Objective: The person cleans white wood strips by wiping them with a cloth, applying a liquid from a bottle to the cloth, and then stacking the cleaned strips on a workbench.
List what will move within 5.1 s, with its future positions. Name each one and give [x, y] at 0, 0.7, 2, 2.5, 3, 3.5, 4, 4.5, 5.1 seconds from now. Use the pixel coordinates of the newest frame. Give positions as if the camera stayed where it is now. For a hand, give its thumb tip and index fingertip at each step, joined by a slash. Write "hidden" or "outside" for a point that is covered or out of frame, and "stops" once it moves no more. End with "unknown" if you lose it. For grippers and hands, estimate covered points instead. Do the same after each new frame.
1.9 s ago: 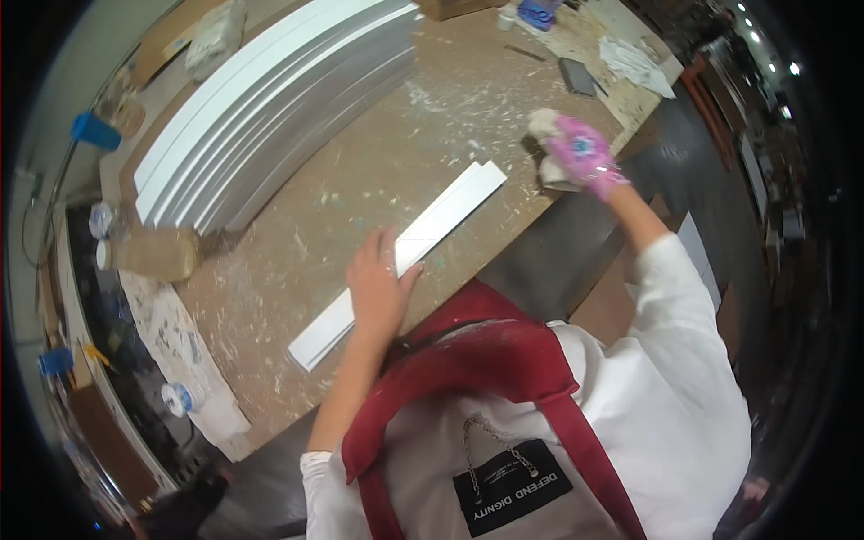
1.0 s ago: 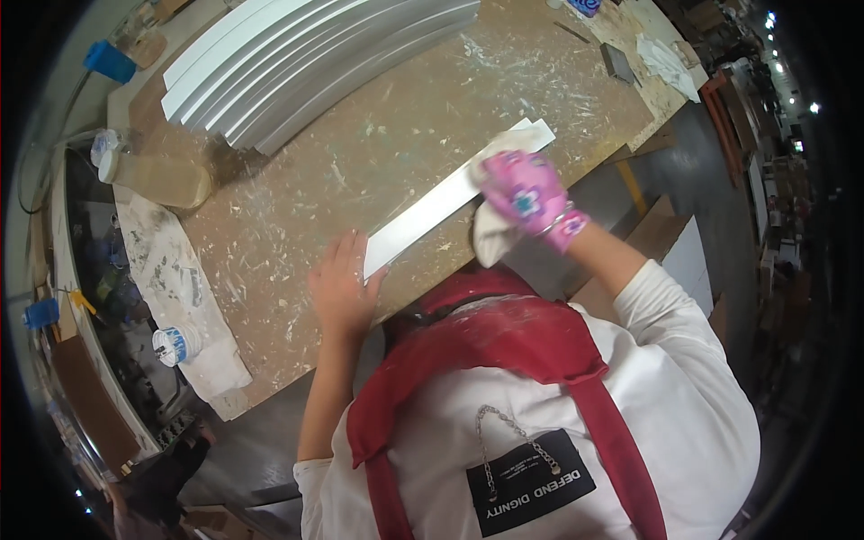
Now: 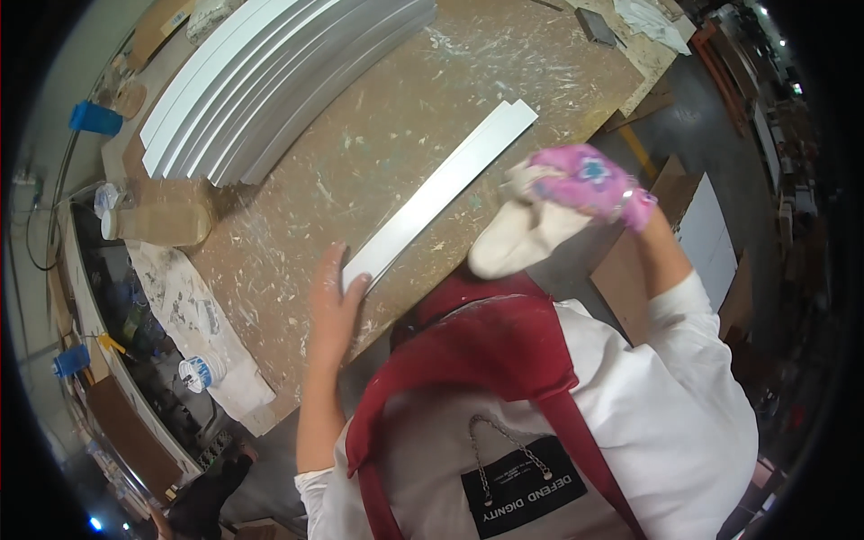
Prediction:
off-white wiping cloth: [522, 227] [522, 189] [518, 189] [519, 188] [521, 188] [519, 186] [514, 185] [481, 209] [459, 228]
white wood strip: [424, 200] [437, 187] [437, 191] [435, 190] [411, 212] [419, 206] [411, 216] [400, 228] [389, 239]
left hand: [366, 278]/[346, 249] [427, 217]/[413, 192] [452, 192]/[438, 150] [451, 194]/[438, 148] [343, 297]/[327, 253] [429, 216]/[414, 171] [355, 311]/[330, 273] [354, 311]/[323, 281] [355, 313]/[308, 279]
right hand: [532, 194]/[520, 182] [507, 150]/[497, 139] [507, 149]/[499, 135] [507, 152]/[498, 130] [512, 148]/[504, 125] [512, 147]/[505, 125] [502, 172]/[497, 148] [474, 180]/[474, 169] [466, 216]/[454, 204]

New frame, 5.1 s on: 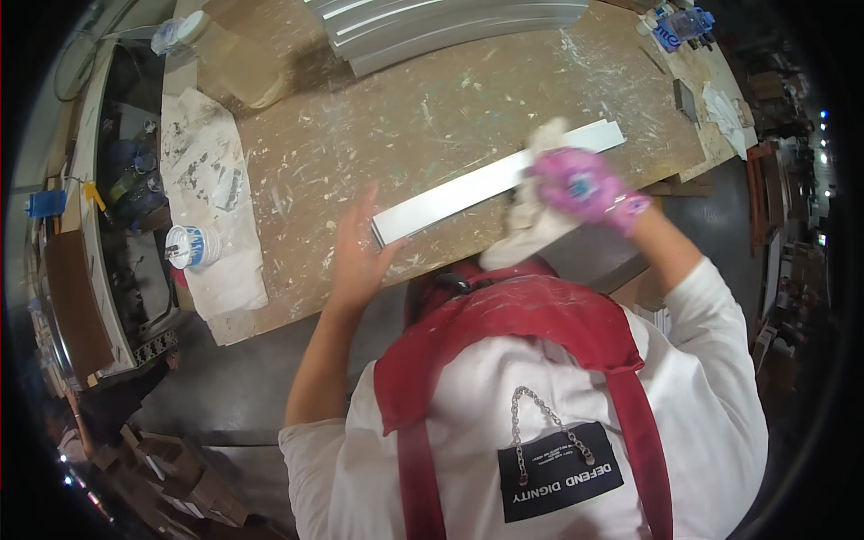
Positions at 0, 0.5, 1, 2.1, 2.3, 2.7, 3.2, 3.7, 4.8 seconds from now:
off-white wiping cloth: [533, 205] [545, 177] [580, 113] [616, 129] [453, 160] [604, 132] [351, 212] [357, 220] [442, 189]
clear plastic bottle with white cap: [236, 61] [236, 61] [236, 61] [236, 61] [236, 61] [236, 61] [236, 61] [236, 61] [367, 198]
white wood strip: [489, 180] [471, 170] [475, 149] [475, 127] stops
left hand: [400, 243]/[373, 187] [374, 205]/[400, 217] [362, 188]/[385, 199] [419, 233]/[394, 166] [418, 229]/[398, 166] [417, 190]/[396, 136] [309, 199]/[303, 202] [267, 164]/[307, 149] [338, 217]/[345, 167]
right hand: [546, 196]/[537, 183] [551, 161]/[538, 123] [569, 114]/[572, 86] [617, 133]/[615, 112] [460, 214]/[444, 203] [617, 113]/[606, 102] [451, 147]/[431, 111] [402, 213]/[366, 213] [441, 176]/[416, 158]

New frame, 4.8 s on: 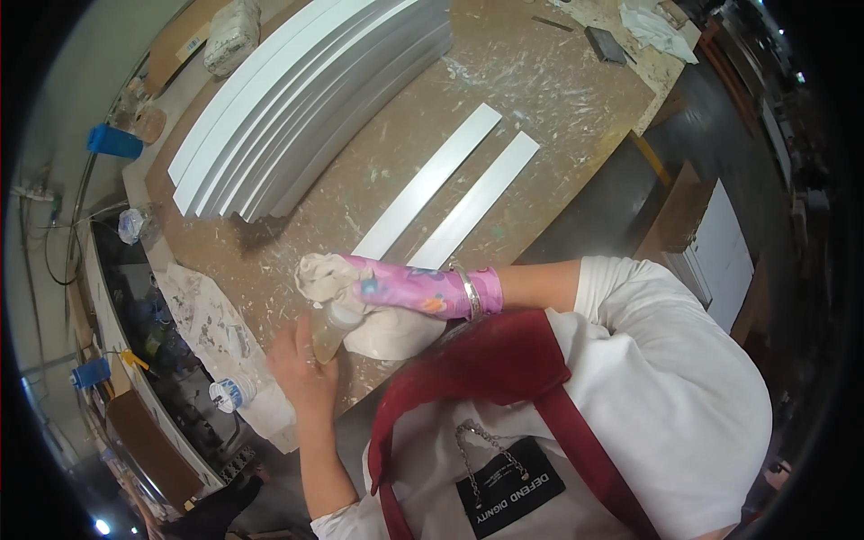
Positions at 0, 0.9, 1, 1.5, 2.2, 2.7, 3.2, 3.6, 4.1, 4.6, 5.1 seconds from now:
off-white wiping cloth: [371, 313] [436, 261] [420, 276] [455, 214] [381, 295] [398, 275] [464, 196] [404, 271] [381, 299] [508, 174] [518, 144]
clear plastic bottle with white cap: [328, 333] [334, 344] [322, 342] [203, 280] [204, 266] stops
white wood strip: [471, 209] [471, 209] [471, 209] [471, 209] [444, 238] [437, 241] [428, 255] [445, 235] [435, 249] stops
left hand: [321, 347]/[302, 314] [330, 342]/[340, 298] [318, 341]/[331, 293] [215, 267]/[176, 263] [376, 339]/[340, 309] [373, 337]/[330, 308] [373, 339]/[332, 311] [374, 339]/[334, 311] [373, 336]/[332, 308] [377, 346]/[358, 318] [362, 327]/[385, 323]
right hand: [362, 308]/[342, 294] [421, 212]/[395, 221] [405, 229]/[374, 243] [500, 198]/[473, 177] [368, 325]/[359, 311] [407, 284]/[402, 269] [464, 228]/[458, 211] [396, 283]/[403, 266] [354, 323]/[355, 313] [504, 177]/[493, 143] [514, 155]/[493, 128]

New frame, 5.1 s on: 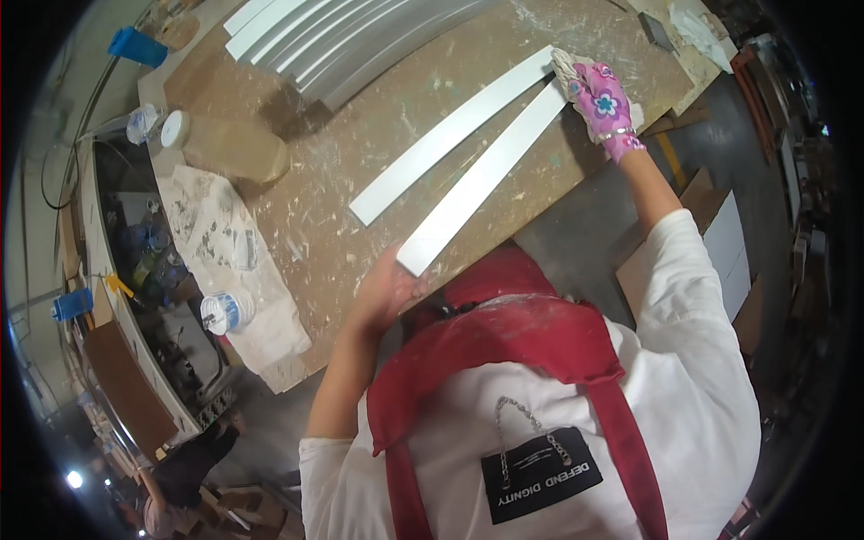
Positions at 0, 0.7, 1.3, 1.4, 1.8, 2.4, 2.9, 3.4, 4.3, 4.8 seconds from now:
off-white wiping cloth: [574, 84] [607, 91] [607, 92] [608, 93] [608, 92] [611, 93] [602, 92] [596, 87] [486, 46] [556, 20]
white wood strip: [448, 132] [448, 132] [448, 132] [450, 121] [426, 139] [478, 157] [490, 165] [500, 165] stops
white wood strip: [481, 177] [499, 162] [515, 155] [515, 155] [515, 155] [515, 155] hidden hidden hidden hidden
white wood strip: hidden hidden hidden hidden hidden hidden hidden outside [442, 121] [474, 102]
left hand: [392, 246]/[417, 246] [380, 278]/[376, 252] [435, 231]/[416, 180] [439, 185]/[418, 138] [417, 177]/[413, 167] [450, 196]/[432, 172] [476, 206]/[457, 169] [341, 18]/outside [403, 179]/[372, 147] [392, 190]/[367, 151]
right hand: [569, 94]/[553, 65] [604, 96]/[607, 80] [598, 96]/[601, 81] [599, 96]/[602, 80] [595, 94]/[599, 78] [597, 96]/[601, 77] [588, 107]/[597, 78] [595, 116]/[600, 82] [489, 60]/[481, 59] [573, 30]/[553, 7]

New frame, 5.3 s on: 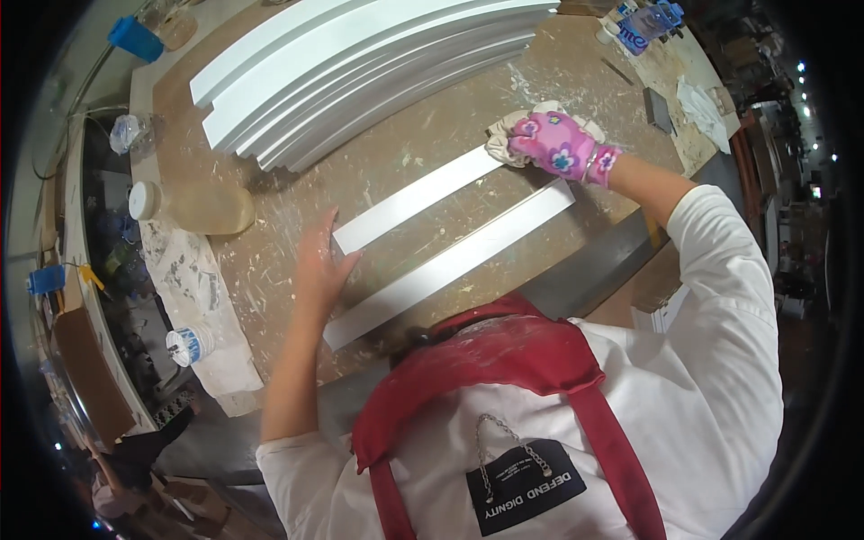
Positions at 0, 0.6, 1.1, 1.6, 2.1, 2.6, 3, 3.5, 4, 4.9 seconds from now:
off-white wiping cloth: [520, 135] [653, 118] [357, 224] [379, 207] [588, 140] [588, 133] [585, 132] [604, 232] [616, 225] [627, 98]
white wood strip: [439, 182] [451, 173] [439, 168] [440, 162] [423, 182] [406, 238] [433, 253] [438, 255] [474, 237] [472, 246]
left hand: [353, 253]/[331, 209] [359, 244]/[333, 196] [334, 234]/[357, 249] [322, 240]/[343, 248] [338, 249]/[326, 229] [393, 288]/[372, 253] [410, 302]/[396, 273] [310, 335]/[302, 319] [357, 299]/[325, 274] [409, 196]/[389, 162]
right hand: [515, 167]/[500, 143] [601, 109]/[597, 105] [396, 210]/[380, 193] [426, 164]/[407, 160] [593, 142]/[594, 121] [591, 144]/[593, 124] [589, 144]/[589, 120] [594, 227]/[572, 205] [610, 209]/[591, 192] [625, 106]/[630, 83]

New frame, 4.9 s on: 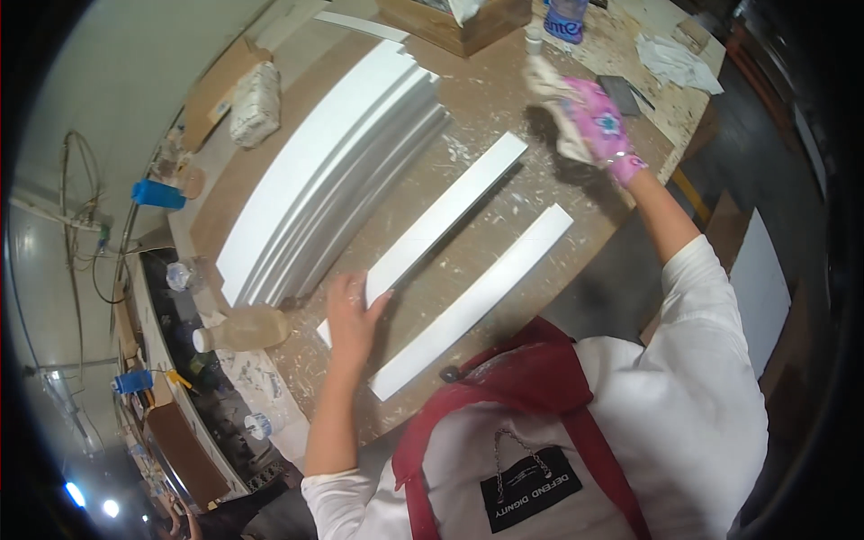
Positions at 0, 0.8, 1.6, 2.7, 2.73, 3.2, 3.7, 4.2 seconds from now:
off-white wiping cloth: [559, 111] [449, 199] [439, 296] [531, 249] [529, 249] [527, 246] [433, 244] [460, 185]
white wood strip: [475, 301] [475, 301] [470, 315] [469, 300] [468, 297] [459, 315] stops
white wood strip: [424, 232] [427, 242] [422, 237] [422, 237] [422, 237] [422, 237] [420, 252] [418, 244]
left hand: [383, 293]/[360, 273] [366, 321]/[344, 298] [417, 364]/[401, 333] [459, 337]/[462, 307] [462, 334]/[468, 306] [424, 325]/[420, 302] [364, 318]/[351, 299] [354, 313]/[372, 317]
right hand: [560, 121]/[555, 92] [444, 212]/[443, 201] [476, 297]/[457, 272] [540, 261]/[533, 238] [538, 263]/[530, 240] [541, 260]/[530, 231] [430, 241]/[418, 214] [457, 182]/[459, 174]

